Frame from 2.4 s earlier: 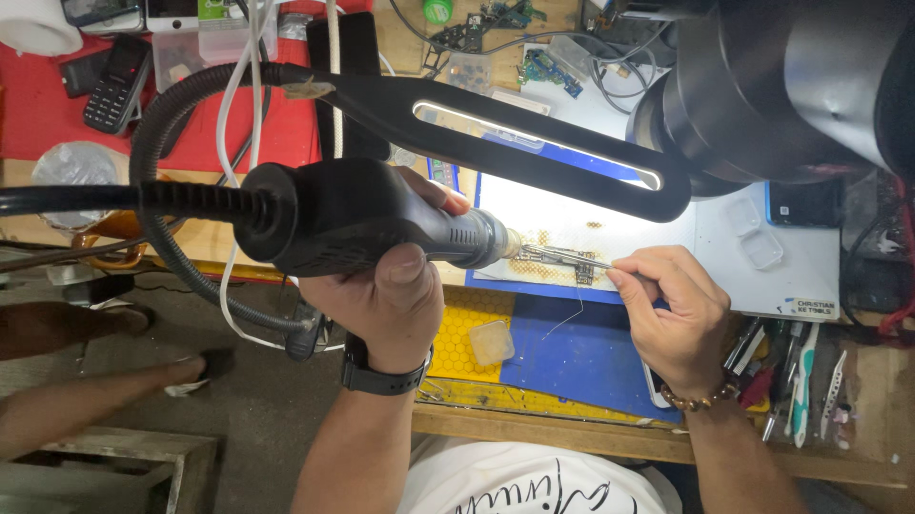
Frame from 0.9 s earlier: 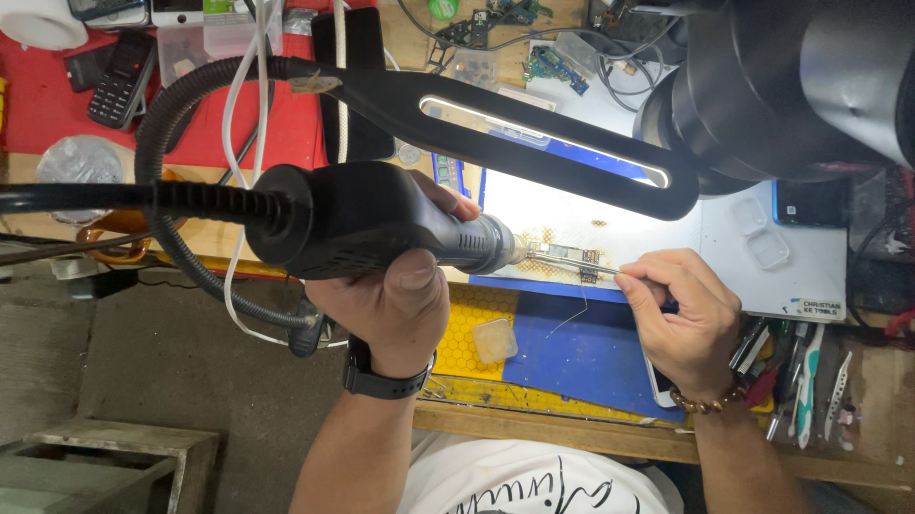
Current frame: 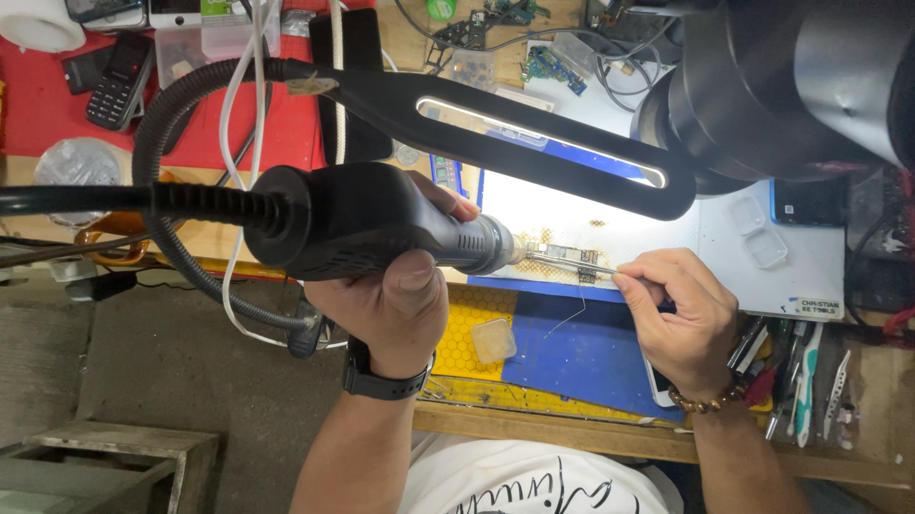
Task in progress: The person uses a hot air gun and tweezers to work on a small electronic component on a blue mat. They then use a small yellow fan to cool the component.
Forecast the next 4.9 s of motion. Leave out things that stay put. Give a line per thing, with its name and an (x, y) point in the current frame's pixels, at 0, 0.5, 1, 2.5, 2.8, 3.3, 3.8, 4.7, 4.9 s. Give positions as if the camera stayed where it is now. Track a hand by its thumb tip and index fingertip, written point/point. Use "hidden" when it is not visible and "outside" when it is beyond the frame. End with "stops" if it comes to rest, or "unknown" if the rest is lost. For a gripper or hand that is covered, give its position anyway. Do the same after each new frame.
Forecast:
black hot air gun: (377, 223) (380, 223) (373, 223) (385, 217) (389, 219) (404, 227) (402, 228) (420, 231) (439, 234)
metal tweezers: (589, 267) (590, 263) (591, 264) (592, 266) (596, 265) (600, 268) (599, 267) (613, 272) (626, 268)
left hand: (422, 277)/(404, 192) (425, 280)/(407, 191) (419, 277)/(401, 195) (431, 269)/(409, 184) (436, 274)/(415, 187) (446, 289)/(411, 191) (444, 290)/(422, 204) (462, 293)/(441, 205) (480, 298)/(459, 209)
right hand: (620, 272)/(625, 270) (621, 271)/(626, 266) (620, 272)/(626, 268) (624, 273)/(629, 270) (627, 273)/(632, 271) (630, 274)/(636, 273) (629, 274)/(635, 274) (645, 279)/(651, 279) (657, 275)/(664, 274)

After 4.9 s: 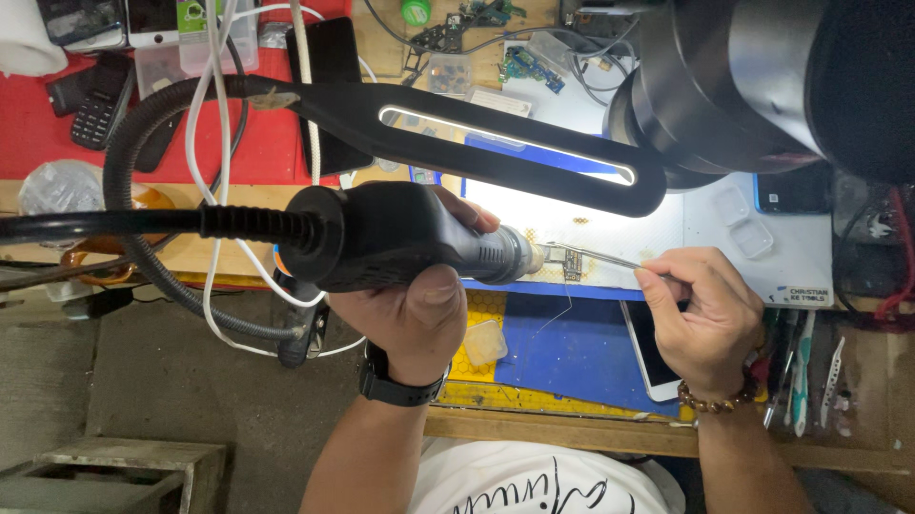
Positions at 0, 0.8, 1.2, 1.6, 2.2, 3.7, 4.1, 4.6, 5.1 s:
black hot air gun: (406, 237) (487, 238) (419, 233) (468, 243) (407, 240) (403, 255) (400, 248) (440, 241) (481, 241)
metal tweezers: (612, 260) (631, 255) (625, 253) (635, 256) (631, 254) (631, 255) (627, 250) (635, 256) (646, 265)
left hand: (445, 299)/(428, 210) (538, 301)/(494, 196) (468, 283)/(417, 191) (509, 293)/(452, 202) (439, 279)/(403, 198) (434, 293)/(392, 205) (437, 295)/(406, 208) (473, 295)/(445, 206) (529, 304)/(484, 197)
right hand: (644, 266)/(650, 265) (659, 265)/(666, 262) (658, 262)/(664, 259) (660, 264)/(668, 264) (657, 264)/(665, 262) (657, 264)/(663, 263) (658, 258)/(665, 256) (670, 261)/(674, 261) (679, 267)/(685, 269)

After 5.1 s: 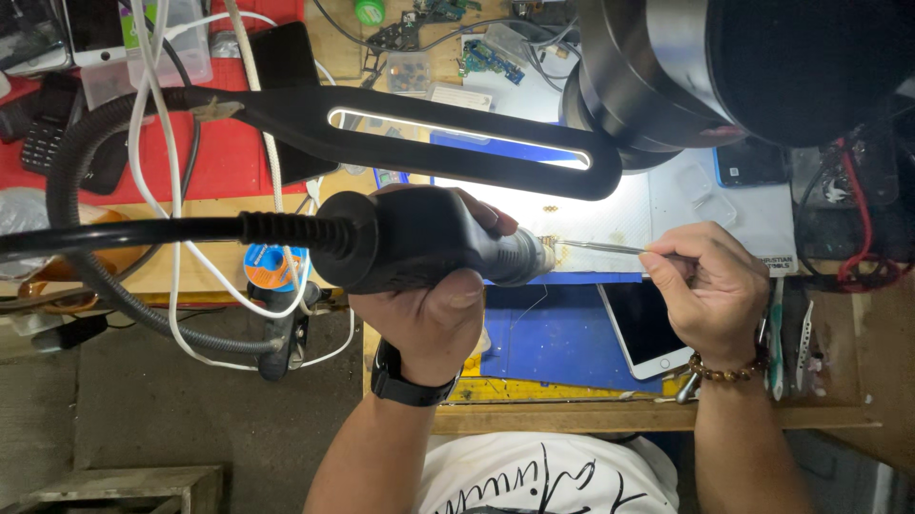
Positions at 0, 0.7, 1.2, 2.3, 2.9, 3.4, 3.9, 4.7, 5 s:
black hot air gun: (426, 240) (424, 236) (423, 240) (409, 239) (354, 242) (350, 240) (335, 241) (313, 246) (311, 246)
metal tweezers: (618, 248) (619, 245) (616, 247) (615, 249) (594, 250) (592, 250) (587, 249) (561, 249) (561, 250)
left hand: (474, 299)/(430, 196) (480, 292)/(430, 187) (475, 299)/(423, 191) (460, 291)/(409, 189) (396, 291)/(368, 197) (390, 291)/(364, 198) (375, 294)/(350, 205) (351, 295)/(322, 212) (348, 296)/(326, 214)
right hand: (649, 248)/(656, 249) (656, 246)/(660, 248) (649, 249)/(654, 250) (646, 249)/(651, 250) (619, 252)/(625, 251) (617, 253)/(622, 252) (614, 253)/(620, 252) (591, 253)/(595, 253) (591, 253)/(595, 253)

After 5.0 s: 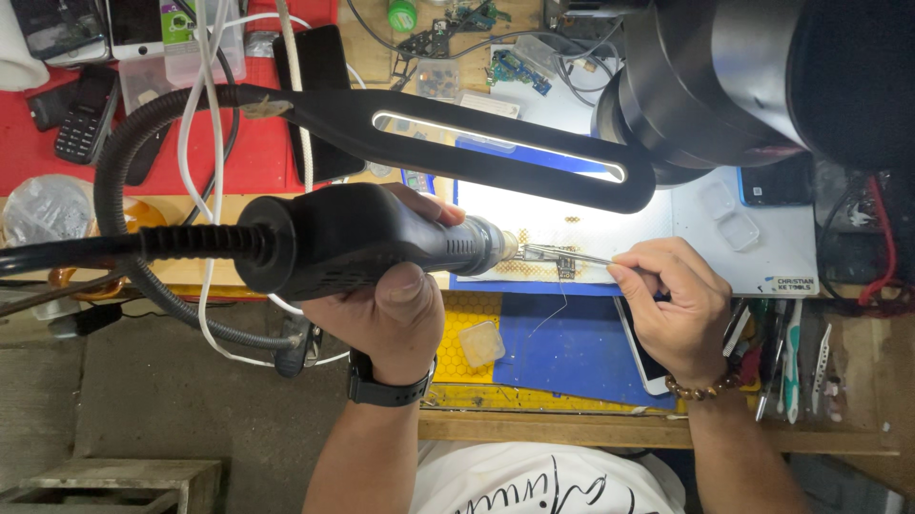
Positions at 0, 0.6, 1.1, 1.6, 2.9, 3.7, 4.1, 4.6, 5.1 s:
black hot air gun: (367, 240) (368, 244) (365, 246) (361, 247) (351, 236) (348, 234) (365, 237) (349, 237) (349, 239)
left hand: (408, 292)/(378, 208) (410, 295)/(376, 210) (409, 299)/(379, 214) (405, 301)/(379, 216) (394, 284)/(365, 198) (390, 284)/(352, 197) (406, 289)/(371, 202) (395, 288)/(358, 200) (395, 293)/(350, 200)

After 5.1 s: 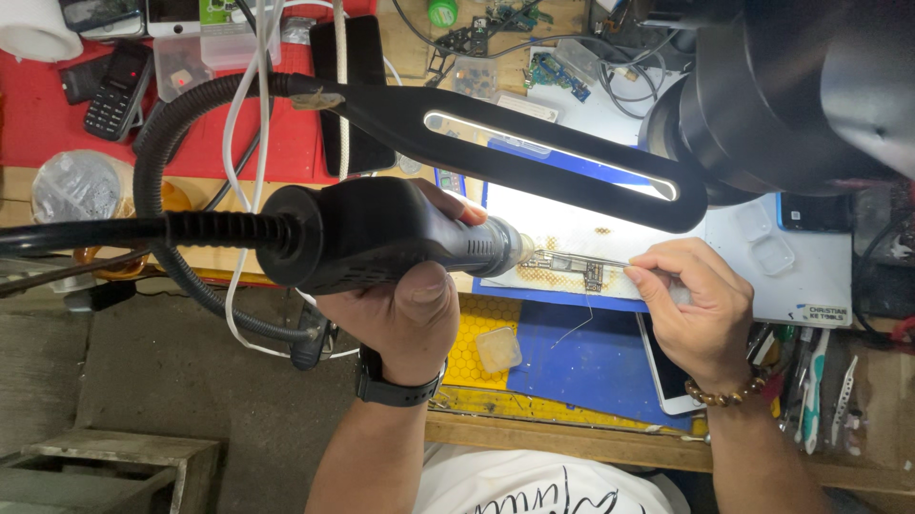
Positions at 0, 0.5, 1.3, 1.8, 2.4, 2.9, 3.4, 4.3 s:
left hand: (435, 293)/(390, 195) (436, 292)/(394, 198) (427, 294)/(394, 205) stops

